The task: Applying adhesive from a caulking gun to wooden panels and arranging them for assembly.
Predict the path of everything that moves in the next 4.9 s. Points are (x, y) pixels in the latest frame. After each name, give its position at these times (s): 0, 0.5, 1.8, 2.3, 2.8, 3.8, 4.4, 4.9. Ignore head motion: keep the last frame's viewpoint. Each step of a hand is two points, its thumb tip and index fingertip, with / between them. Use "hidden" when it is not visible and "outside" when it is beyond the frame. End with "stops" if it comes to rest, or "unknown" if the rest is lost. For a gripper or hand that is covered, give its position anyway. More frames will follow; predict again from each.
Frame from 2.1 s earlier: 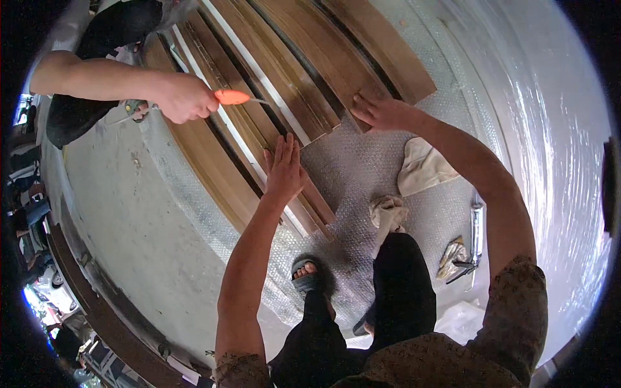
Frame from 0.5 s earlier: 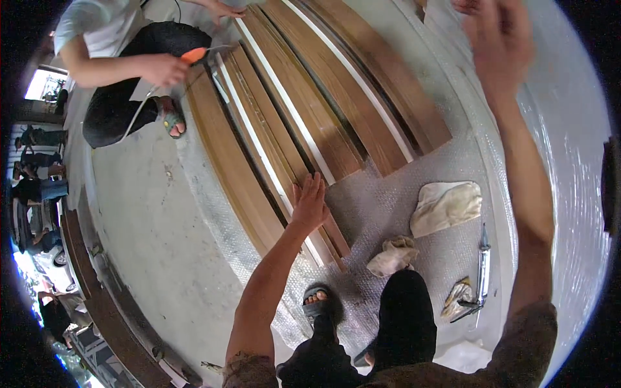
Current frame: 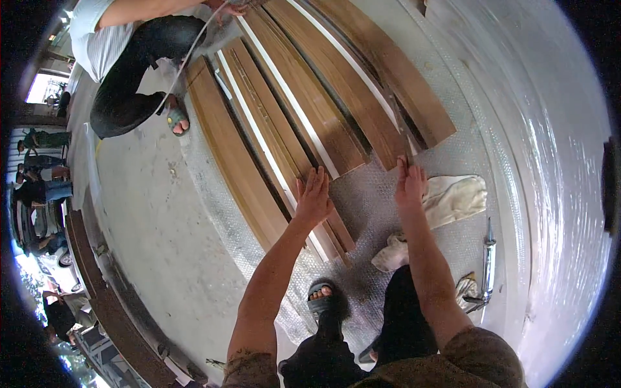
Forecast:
thin wooden trim strip: (363, 68) (395, 52) (337, 70) (347, 81) stops
thin wooden trim strip: (378, 63) (378, 63) (378, 63) (378, 63) (398, 54) (384, 56) (388, 62) (381, 47)
right hand: (410, 164)/(412, 158) (409, 119)/(407, 115) (376, 141)/(382, 127) (432, 146)/(420, 122) (451, 114)/(443, 98) (447, 130)/(439, 125) (443, 127)/(440, 126) (461, 232)/(469, 226)

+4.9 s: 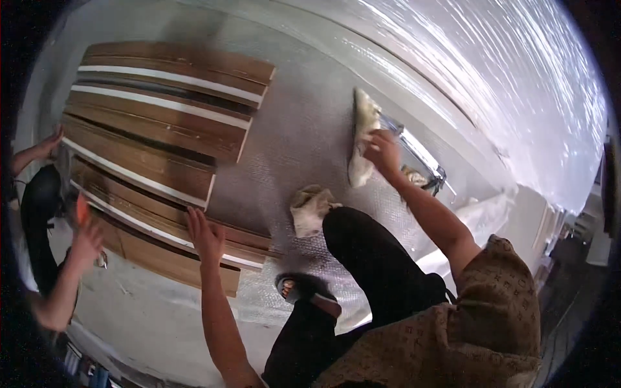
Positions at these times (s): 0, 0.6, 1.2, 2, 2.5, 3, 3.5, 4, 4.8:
caulking gun: (417, 155) (430, 163) (233, 323) (134, 253) (110, 209) (109, 182) (107, 183) (109, 186) (116, 196)
left hand: (216, 226)/(200, 210) (305, 248)/(300, 244) (176, 361)/(183, 334) (94, 271)/(104, 254) (89, 205)/(100, 197) (88, 180)/(101, 176) (89, 179)/(99, 177) (91, 182)/(101, 181) (95, 194)/(110, 189)
right hand: (362, 145)/(366, 134) (430, 185)/(430, 171) (356, 295)/(325, 282) (211, 313)/(207, 287) (128, 260)/(127, 255) (115, 229)/(114, 225) (117, 226)/(116, 222) (120, 231)/(119, 225) (129, 240)/(131, 238)

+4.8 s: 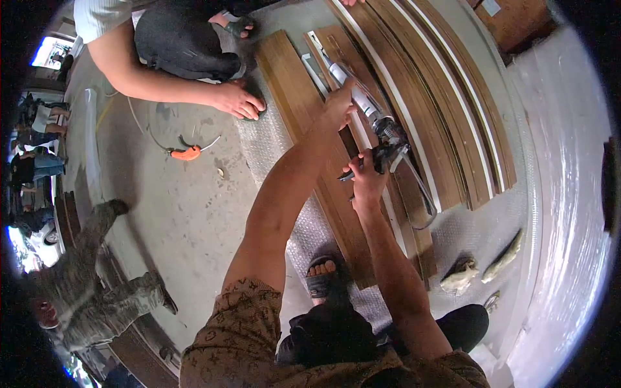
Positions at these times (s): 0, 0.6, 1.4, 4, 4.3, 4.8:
caulking gun: (369, 108) (380, 126) (400, 171) (442, 337) (445, 339) (446, 346)
left hand: (352, 78)/(355, 92) (360, 94)/(365, 112) (379, 136)/(384, 149) (438, 310)/(432, 316) (439, 308)/(433, 317) (436, 317)/(433, 319)
right hand: (357, 155)/(362, 156) (372, 177)/(375, 176) (392, 219)/(392, 223) (425, 376)/(433, 372) (428, 379)/(437, 374) outside/(442, 378)

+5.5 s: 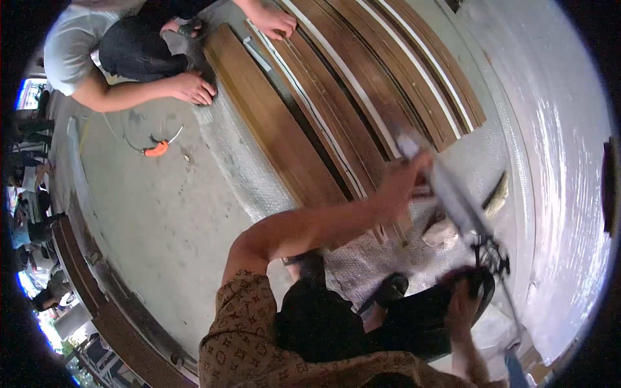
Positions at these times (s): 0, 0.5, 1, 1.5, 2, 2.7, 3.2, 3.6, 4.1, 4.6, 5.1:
caulking gun: (462, 211) (369, 35) (404, 45) (388, 39) outside outside outside outside outside (322, 17) (337, 31)
left hand: (430, 157)/(432, 164) (336, 7)/(339, 10) (371, 7)/(373, 19) (363, 2)/(368, 11) outside outside outside outside outside (306, 8)/(317, 12) (318, 19)/(329, 28)
right hand: (458, 281)/(464, 270) (367, 86)/(369, 85) (400, 103)/(394, 102) (373, 91)/(379, 86) (299, 12)/(298, 14) (277, 8)/(282, 15) (288, 10)/(293, 17) (289, 18)/(291, 25) (300, 31)/(301, 39) (318, 50)/(319, 57) (335, 66)/(334, 76)

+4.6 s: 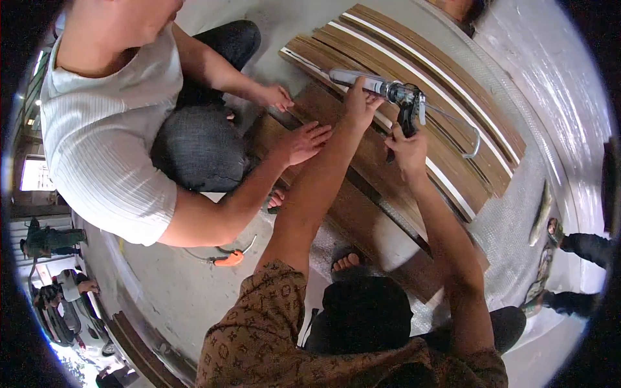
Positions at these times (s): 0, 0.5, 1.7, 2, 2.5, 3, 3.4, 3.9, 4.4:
caulking gun: (382, 88) (405, 106) (474, 187) (488, 206) (504, 238) (514, 265) (516, 270) (535, 293) hidden
left hand: (361, 78)/(369, 80) (380, 92)/(387, 97) (456, 171)/(455, 174) (472, 191)/(469, 187) (493, 222)/(490, 223) (506, 248)/(501, 249) (507, 250)/(501, 254) (539, 269)/(531, 281) unknown
right hand: (392, 128)/(393, 135) (418, 147)/(418, 157) (483, 237)/(478, 246) (491, 256)/(489, 263) (501, 289)/(499, 295) (503, 314)/(502, 319) (523, 317)/(513, 311) (516, 341)/(515, 338) unknown

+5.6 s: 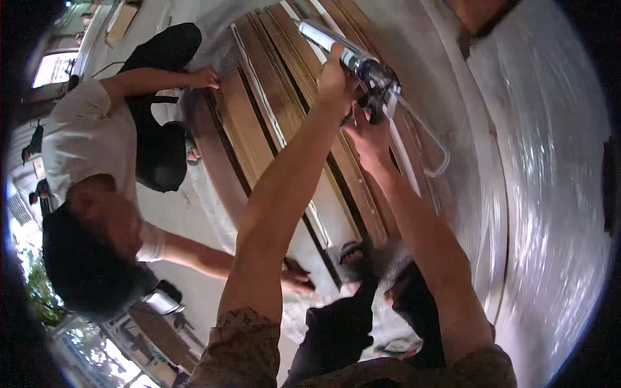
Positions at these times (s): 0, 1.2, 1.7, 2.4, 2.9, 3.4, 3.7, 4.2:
caulking gun: (357, 62) (328, 18) (321, 26) (353, 43) (362, 65) (376, 91) (397, 109) (413, 131)
left hand: (343, 45)/(354, 52) (317, 13)/(330, 18) (315, 21)/(328, 28) (338, 41)/(351, 47) (353, 64)/(367, 64) (371, 91)/(386, 94) (386, 110)/(399, 111) (379, 114)/(395, 113)
right hand: (356, 119)/(352, 112) (327, 57)/(330, 61) (327, 64)/(331, 68) (350, 82)/(351, 84) (370, 115)/(371, 110) (384, 146)/(391, 137) (404, 168)/(408, 156) (429, 187)/(432, 185)

